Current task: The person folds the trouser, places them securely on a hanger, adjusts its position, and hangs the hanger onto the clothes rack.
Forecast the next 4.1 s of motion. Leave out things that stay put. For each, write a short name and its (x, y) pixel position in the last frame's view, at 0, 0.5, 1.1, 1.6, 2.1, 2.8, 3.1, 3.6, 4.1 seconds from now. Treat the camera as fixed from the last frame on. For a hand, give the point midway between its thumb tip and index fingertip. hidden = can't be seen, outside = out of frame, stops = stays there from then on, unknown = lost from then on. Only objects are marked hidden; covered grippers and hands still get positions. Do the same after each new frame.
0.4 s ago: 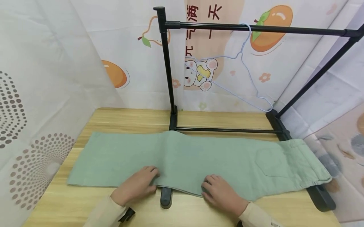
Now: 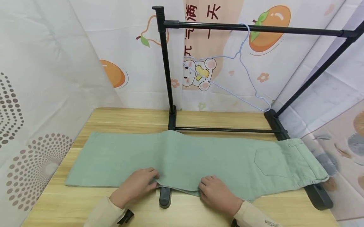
left hand: (154, 184) (152, 191) (147, 179) (130, 145) (116, 139) (110, 139) (115, 142) (115, 151) (103, 143)
right hand: (200, 193) (198, 202) (209, 175) (219, 149) (238, 141) (242, 141) (240, 143) (248, 155) (260, 149)

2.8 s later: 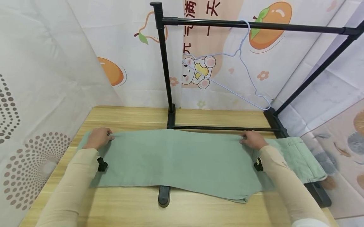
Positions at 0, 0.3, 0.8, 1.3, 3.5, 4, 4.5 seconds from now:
left hand: (109, 137) (113, 141) (113, 150) (102, 142) unknown
right hand: (242, 140) (240, 142) (247, 153) (259, 147) unknown

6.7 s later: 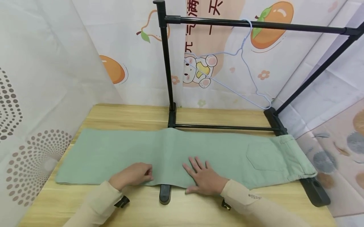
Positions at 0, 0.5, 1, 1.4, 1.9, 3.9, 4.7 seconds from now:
left hand: (149, 180) (113, 159) (93, 146) (82, 146) (82, 146) (75, 147) (86, 150)
right hand: (184, 178) (227, 162) (248, 151) (243, 150) stops

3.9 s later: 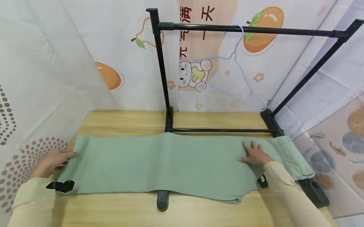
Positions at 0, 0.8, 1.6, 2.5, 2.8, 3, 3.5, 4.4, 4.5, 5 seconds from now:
light green trousers: (187, 165) (186, 165) (186, 165) (186, 165) (186, 165) (187, 165) (188, 165) (194, 165) (194, 165) (197, 165)
left hand: (71, 154) (81, 157) (96, 147) (115, 143) (123, 143) (128, 144) (142, 143) (167, 141) (169, 141) (177, 140)

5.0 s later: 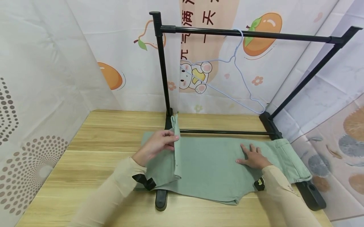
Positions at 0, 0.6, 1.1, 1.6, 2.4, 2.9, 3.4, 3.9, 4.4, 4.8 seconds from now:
light green trousers: (196, 166) (198, 166) (198, 166) (198, 166) (198, 166) (198, 167) (198, 167) (198, 170) (195, 178) (194, 182)
left hand: (177, 140) (184, 145) (184, 145) (183, 145) (182, 143) (182, 143) (183, 144) (184, 143) stops

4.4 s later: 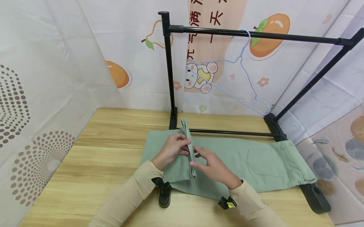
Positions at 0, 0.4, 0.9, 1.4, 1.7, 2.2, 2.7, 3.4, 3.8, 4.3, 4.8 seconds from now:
light green trousers: (199, 177) (198, 180) (198, 180) (198, 178) (200, 175) (203, 172) (206, 168) (208, 166) (207, 165) (198, 167) (202, 167)
left hand: (190, 141) (192, 142) (191, 142) (190, 141) (184, 146) (183, 172) (159, 164) (147, 166) (134, 155) (114, 161) (122, 164)
right hand: (189, 155) (190, 163) (194, 164) (193, 162) (198, 158) (195, 154) (204, 148) (218, 145) (212, 144) (199, 145) (212, 145)

